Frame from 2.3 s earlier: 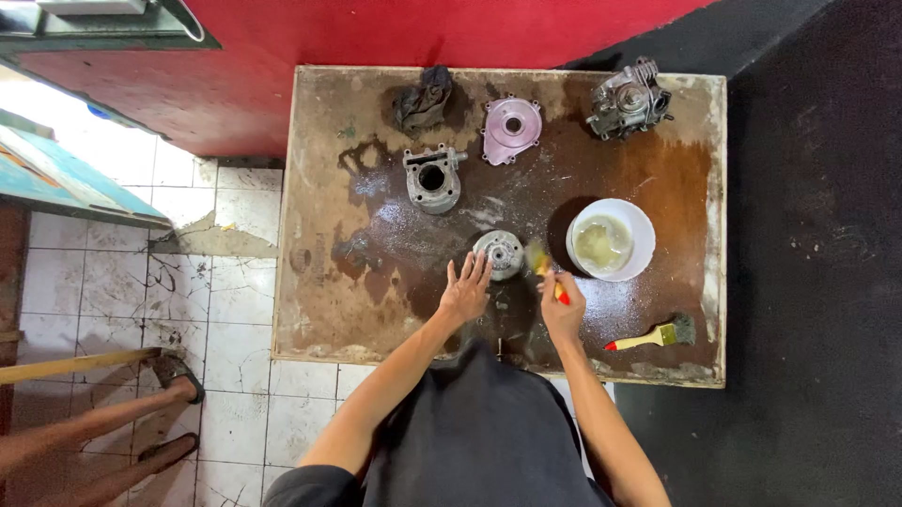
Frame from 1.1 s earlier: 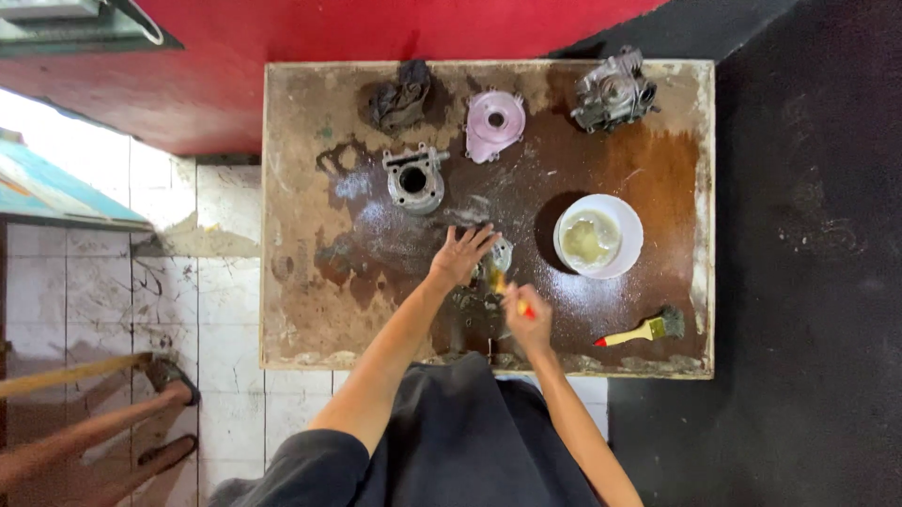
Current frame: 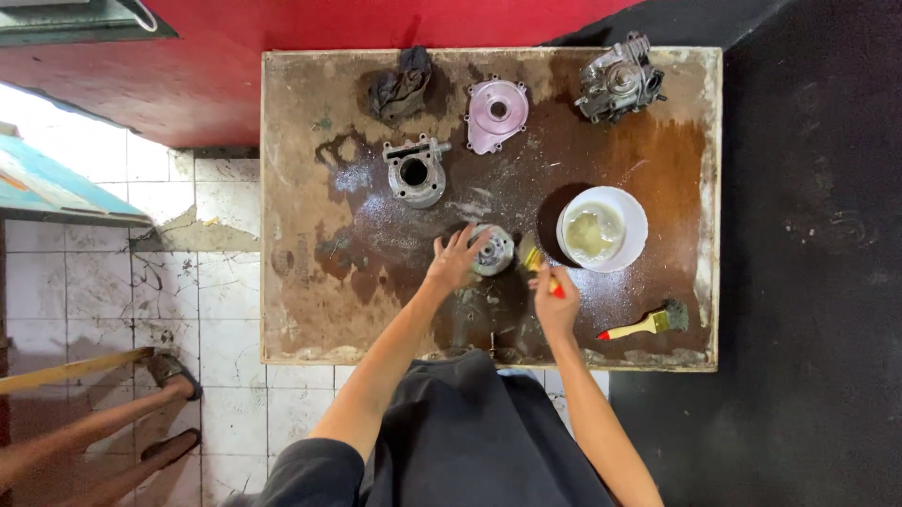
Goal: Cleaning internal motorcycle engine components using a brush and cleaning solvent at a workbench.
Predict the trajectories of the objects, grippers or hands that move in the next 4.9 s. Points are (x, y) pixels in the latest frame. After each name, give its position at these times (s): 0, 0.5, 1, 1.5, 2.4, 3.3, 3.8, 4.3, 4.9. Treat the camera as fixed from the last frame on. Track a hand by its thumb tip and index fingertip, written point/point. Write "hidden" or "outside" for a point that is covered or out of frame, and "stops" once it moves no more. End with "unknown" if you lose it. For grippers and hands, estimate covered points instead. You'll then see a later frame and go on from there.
yellow paintbrush with red tip: (541, 269) (509, 288) (524, 279) (517, 275) (528, 262) (515, 275) (533, 258) (534, 271) (502, 291)
left hand: (479, 282)/(489, 227) (471, 275)/(485, 230) (464, 272)/(484, 232) (482, 264)/(493, 221) (484, 257)/(499, 214) (480, 260)/(482, 219) (493, 259)/(473, 216) (489, 245)/(463, 217) (466, 276)/(469, 238)
right hand: (542, 268)/(536, 273) (508, 296)/(506, 300) (528, 276)/(522, 281) (516, 272)/(513, 281) (534, 259)/(531, 270) (514, 273)/(519, 282) (534, 257)/(531, 265) (540, 264)/(535, 276) (503, 292)/(506, 298)

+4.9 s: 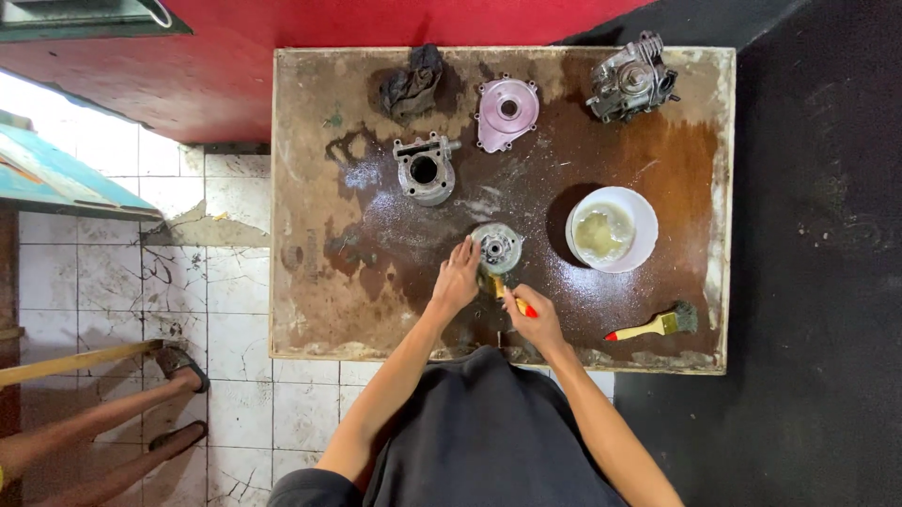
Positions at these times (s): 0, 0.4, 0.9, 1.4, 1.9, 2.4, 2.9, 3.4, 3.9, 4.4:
yellow paintbrush with red tip: (506, 293) (520, 287) (622, 261) (529, 268) (534, 286) (510, 290) (512, 274) (495, 276) (525, 262) (490, 274)
left hand: (471, 277)/(475, 240) (476, 289)/(480, 256) (475, 293)/(477, 263) (472, 300)/(481, 264) (468, 300)/(479, 263) (474, 296)/(482, 265) (468, 271)/(463, 245) (478, 278)/(473, 256) stops
right hand: (507, 294)/(510, 300) (521, 285)/(523, 293) (635, 252)/(628, 262) (541, 268)/(538, 271) (534, 284)/(529, 288) (506, 294)/(512, 301) (516, 270)/(512, 281) (496, 283)/(499, 271) (525, 260)/(523, 269) (488, 278)/(490, 282)

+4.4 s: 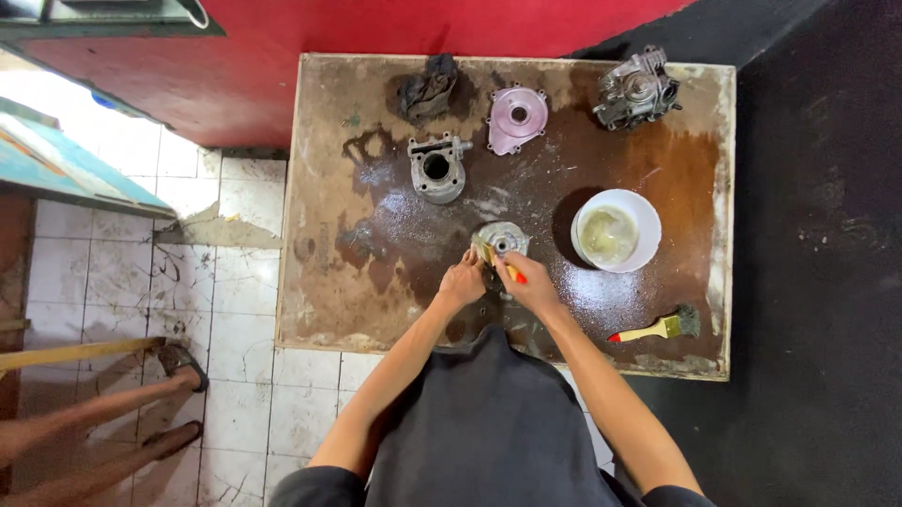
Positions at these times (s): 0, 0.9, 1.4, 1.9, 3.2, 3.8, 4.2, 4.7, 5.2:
yellow paintbrush with red tip: (499, 262) (535, 240) (527, 260) (536, 258) (552, 251) (542, 258) (560, 237) (524, 259) (545, 241)
left hand: (482, 275)/(481, 249) (487, 285)/(480, 250) (485, 283)/(484, 250) (484, 289)/(485, 249) (484, 240)/(477, 231) (482, 235)/(473, 233) (489, 230)/(481, 219) (498, 244)/(485, 218) (488, 244)/(479, 221)
right hand: (497, 266)/(499, 270) (535, 240)/(531, 249) (527, 263)/(528, 272) (531, 258)/(531, 269) (548, 248)/(544, 254) (542, 253)/(539, 264) (559, 234)/(557, 246) (523, 256)/(531, 265) (551, 236)/(547, 248)

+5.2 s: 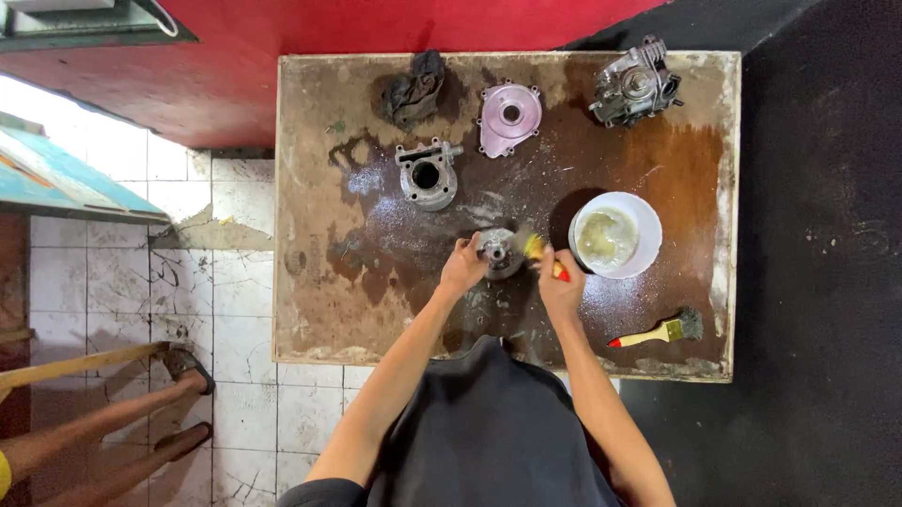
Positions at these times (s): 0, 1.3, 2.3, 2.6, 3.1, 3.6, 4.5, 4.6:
yellow paintbrush with red tip: (541, 255) (527, 275) (542, 266) (533, 263) (565, 252) (654, 252) (624, 256) (633, 255)
left hand: (484, 254)/(474, 229) (496, 249)/(473, 228) (496, 252)/(489, 228) (497, 224)/(513, 238) (476, 248)/(460, 241) (480, 255)/(465, 231) (478, 267)/(472, 237) (478, 270)/(471, 242)
right hand: (546, 250)/(543, 263) (532, 271)/(528, 283) (533, 255)/(528, 250) (521, 253)/(522, 247) (563, 259)/(563, 249) (661, 248)/(662, 253) (640, 256)/(633, 257) (649, 256)/(642, 254)

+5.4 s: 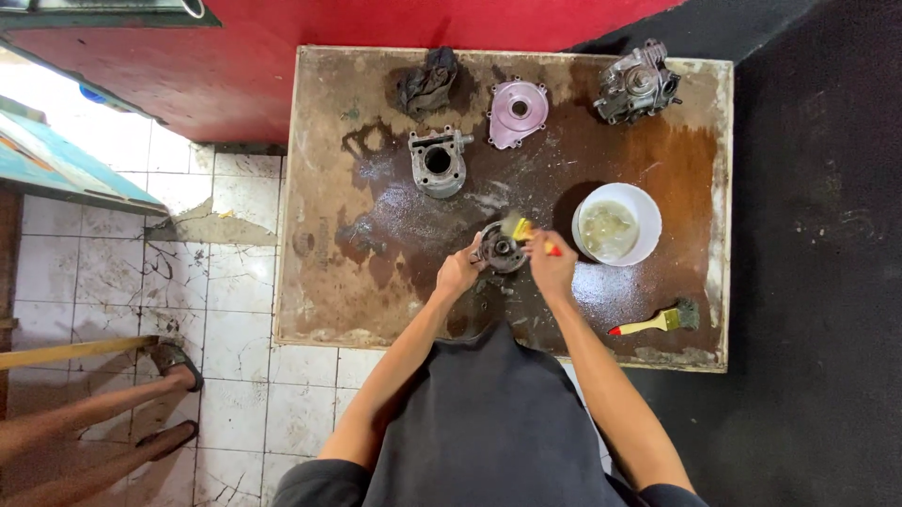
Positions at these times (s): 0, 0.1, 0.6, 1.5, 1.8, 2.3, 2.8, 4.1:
yellow paintbrush with red tip: (530, 235) (497, 254) (524, 236) (520, 232) (519, 232) (516, 241) (516, 254) (535, 253)
left hand: (477, 267)/(480, 230) (480, 262)/(480, 232) (482, 265)/(481, 229) (480, 264)/(481, 225) (481, 264)/(480, 228) (495, 271)/(479, 224) (503, 277)/(487, 224) (491, 271)/(487, 220)
right hand: (531, 240)/(523, 237) (504, 254)/(499, 251) (530, 232)/(524, 232) (525, 230)/(515, 234) (517, 236)/(510, 234) (522, 240)/(516, 238) (508, 255)/(505, 259) (533, 244)/(524, 249)

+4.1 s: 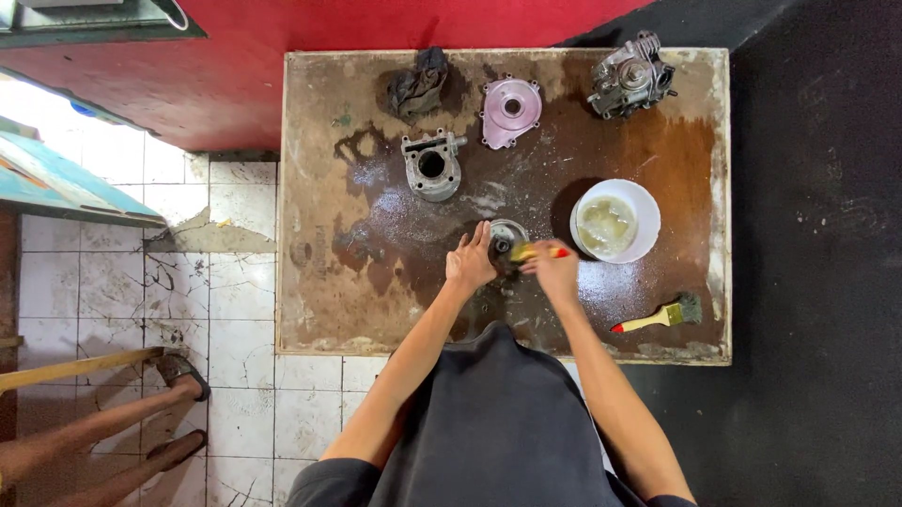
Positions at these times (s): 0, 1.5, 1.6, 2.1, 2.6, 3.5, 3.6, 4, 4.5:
yellow paintbrush with red tip: (533, 252) (514, 244) (501, 252) (525, 232) (512, 248) (510, 247) (517, 251) (507, 249) (516, 248)
left hand: (489, 271)/(484, 220) (477, 266)/(476, 225) (477, 259)/(473, 226) (478, 266)/(475, 227) (473, 261)/(476, 229) (481, 261)/(477, 222) (484, 263)/(480, 222) (486, 264)/(475, 237) (475, 262)/(474, 236)
right hand: (530, 243)/(522, 248) (517, 246)/(515, 248) (500, 260)/(497, 259) (531, 230)/(528, 235) (510, 254)/(505, 256) (524, 242)/(516, 242) (519, 242)/(515, 247) (512, 240)/(510, 246) (519, 248)/(513, 254)

